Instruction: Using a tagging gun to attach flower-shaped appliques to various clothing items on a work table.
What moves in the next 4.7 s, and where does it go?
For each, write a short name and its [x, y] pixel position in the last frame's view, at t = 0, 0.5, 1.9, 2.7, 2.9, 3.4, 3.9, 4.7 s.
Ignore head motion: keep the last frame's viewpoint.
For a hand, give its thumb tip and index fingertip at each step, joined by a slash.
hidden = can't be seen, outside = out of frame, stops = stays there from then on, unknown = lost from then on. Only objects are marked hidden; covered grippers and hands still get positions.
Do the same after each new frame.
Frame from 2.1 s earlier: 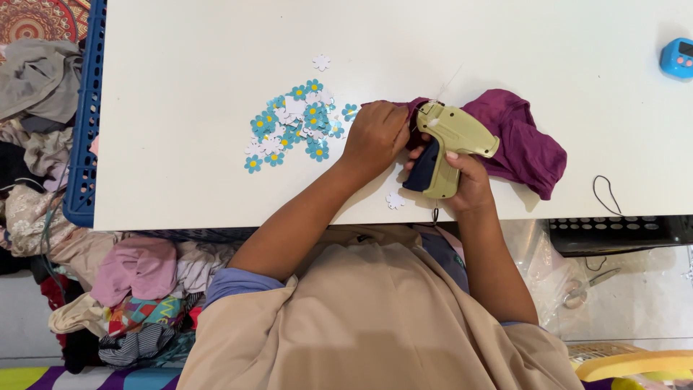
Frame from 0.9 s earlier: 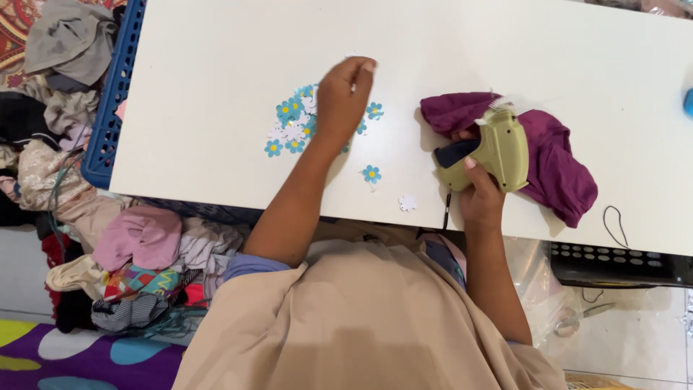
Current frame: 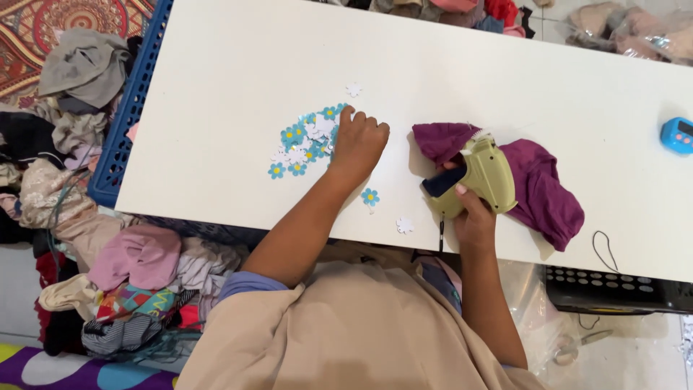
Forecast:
olive green tagging gun: [480, 179] [470, 185] [449, 170] [453, 160] stops
purple underwear: [531, 184] [522, 182] [514, 183] stops
flower applique: [349, 112] [400, 135] [406, 132] [409, 127] [411, 126] [410, 125] [410, 127] [419, 133]
left hand: [379, 136]/[375, 140] [400, 124]/[398, 137] [403, 123]/[407, 128] [409, 127]/[410, 124] [410, 127]/[411, 124] [409, 127]/[411, 124] [408, 130]/[410, 127] [414, 141]/[419, 130]
right hand: [456, 185]/[466, 161] [445, 194]/[447, 166] [422, 184]/[426, 160] [430, 178]/[431, 150] [433, 179]/[427, 152] [424, 176]/[431, 152] [432, 176]/[430, 151] [434, 182]/[429, 155]

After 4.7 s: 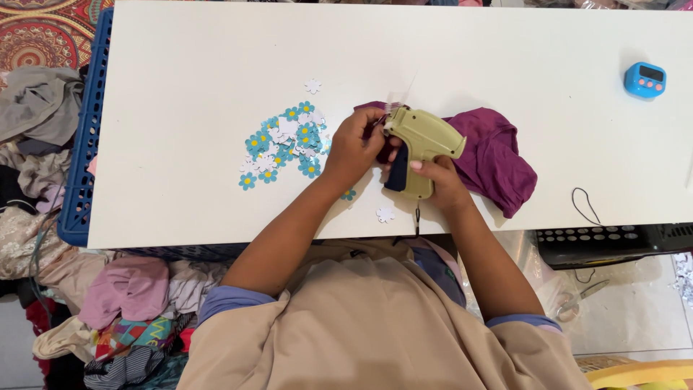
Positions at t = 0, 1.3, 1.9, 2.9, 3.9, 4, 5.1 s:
olive green tagging gun: [422, 142] [425, 153] [568, 124] stops
purple underwear: [485, 152] [483, 150] [452, 147] [448, 126] outside outside outside
left hand: [379, 127]/[381, 115] [366, 117]/[374, 106] [371, 119]/[373, 113] [398, 138]/[399, 134] [380, 157]/[383, 158] [381, 156]/[384, 157] [320, 90]/[325, 90]
right hand: [404, 166]/[396, 139] [397, 175]/[394, 161] [548, 145]/[589, 129] [465, 109]/[467, 97] outside outside [360, 222]/[351, 176]

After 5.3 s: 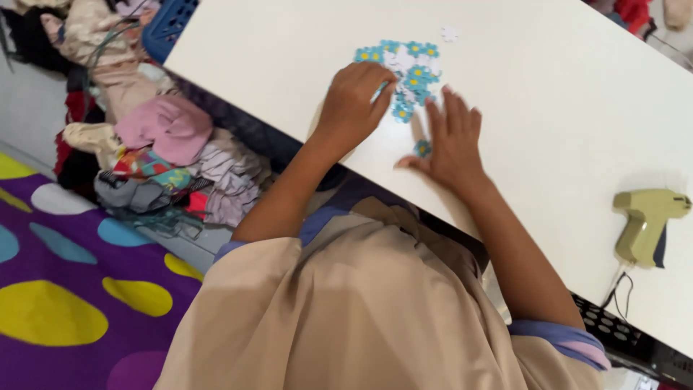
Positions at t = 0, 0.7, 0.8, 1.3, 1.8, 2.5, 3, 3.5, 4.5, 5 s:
pink underwear: [165, 128] [163, 129] [166, 128] [249, 69] [551, 133] [533, 149] [601, 167] [541, 160] [555, 156] [543, 152]
blue flower applique: [422, 148] hidden hidden hidden hidden [445, 102] stops
left hand: [393, 84]/[396, 83] [196, 142]/[174, 137] [181, 137]/[175, 143] [239, 60]/[254, 73] [487, 84]/[454, 107] [458, 167]/[465, 154] [610, 100]/[589, 108] [475, 143]/[487, 147] [509, 141]/[513, 130] [520, 89]/[520, 95]
right hand: [399, 164]/[429, 98] [413, 91]/[435, 99] [417, 92]/[434, 102] [431, 96]/[433, 102] [624, 158]/[623, 160] [511, 190]/[513, 183] outside [520, 179]/[532, 170] [629, 178]/[620, 170] [566, 194]/[603, 177]

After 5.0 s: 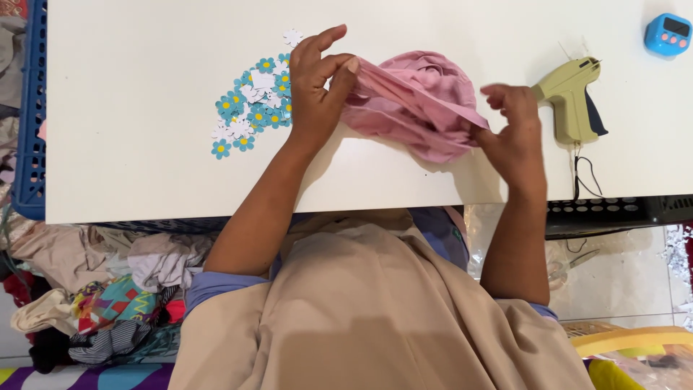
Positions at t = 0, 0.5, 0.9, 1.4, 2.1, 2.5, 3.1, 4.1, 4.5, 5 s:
olive green tagging gun: [570, 92] [570, 92] [570, 92] [570, 92] [570, 92] [570, 92] [570, 92] [566, 91] [542, 124] [423, 146]
pink underwear: [414, 104] [437, 121] [434, 106] [502, 63] [429, 114] [420, 99] [409, 134] [430, 156] [408, 152] [431, 155]
left hand: [352, 63]/[360, 65] [358, 70]/[365, 85] [360, 71]/[367, 66] [409, 98]/[422, 90] [373, 119]/[375, 123] [453, 178]/[449, 154] [427, 197]/[443, 193] [368, 115]/[377, 107] [364, 109]/[374, 107] [361, 110]/[370, 106]
right hand: [466, 124]/[485, 92] [518, 112]/[520, 96] [537, 88]/[514, 81] [552, 122]/[575, 79] [481, 119]/[492, 101] [438, 166]/[440, 167] [449, 128]/[453, 123] [546, 119]/[596, 103] [529, 164]/[519, 100] [403, 170]/[395, 147]

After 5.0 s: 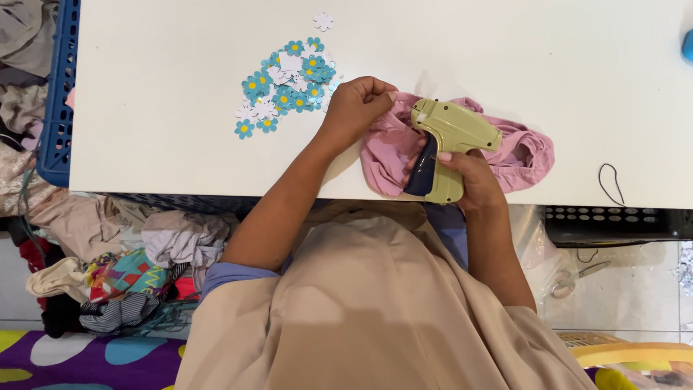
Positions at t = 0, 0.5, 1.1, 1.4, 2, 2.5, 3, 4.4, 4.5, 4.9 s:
olive green tagging gun: [449, 139] [442, 138] [437, 121] [449, 103] [443, 110] stops
pink underwear: [455, 149] [462, 146] [476, 146] [443, 130] [394, 124] [394, 125] [391, 123] stops
left hand: [388, 98]/[397, 95] [404, 101]/[404, 80] [400, 102]/[404, 84] [375, 70]/[375, 61] [323, 84]/[317, 60] [326, 77]/[303, 39] [306, 63]/[307, 67] [289, 48]/[299, 54] [287, 46]/[294, 56] [314, 104]/[316, 93]
right hand: [428, 161]/[421, 138] [425, 158]/[418, 131] [422, 145]/[414, 125] [432, 129]/[420, 103] [429, 136]/[414, 110] stops

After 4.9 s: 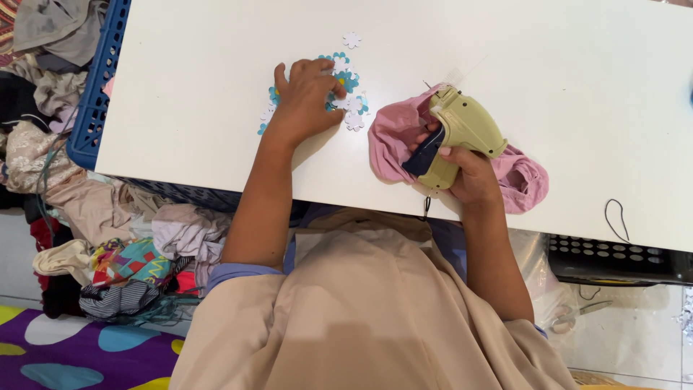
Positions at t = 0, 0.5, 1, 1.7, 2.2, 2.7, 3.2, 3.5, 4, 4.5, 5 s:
olive green tagging gun: [460, 130] [460, 128] [456, 112] [458, 112] [462, 108] [462, 108] [463, 108] [463, 108] [469, 109] [465, 113] [463, 122]
pink underwear: [407, 136] [407, 135] [408, 132] [408, 133] [409, 129] [410, 128] [411, 128] [410, 129] [500, 148] stops
flower applique: hidden [346, 59] [394, 49] [408, 63] [414, 69] [412, 68] [413, 69] [413, 71] [431, 77] stops
left hand: [337, 114]/[340, 104] [343, 55]/[346, 56] [390, 44]/[391, 32] [405, 65]/[411, 56] [413, 73]/[411, 71] [412, 70]/[412, 69] [414, 72]/[412, 69] [415, 74]/[413, 71] [429, 94]/[430, 72] [426, 97]/[430, 72] [421, 97]/[428, 87]
right hand: [442, 152]/[430, 127] [442, 150]/[430, 127] [445, 131]/[424, 114] [444, 130]/[426, 112] [449, 127]/[431, 109] [448, 127]/[432, 107] [449, 128]/[433, 109] [448, 128]/[432, 107] [449, 128]/[434, 109] [444, 131]/[429, 115] [421, 137]/[422, 126]

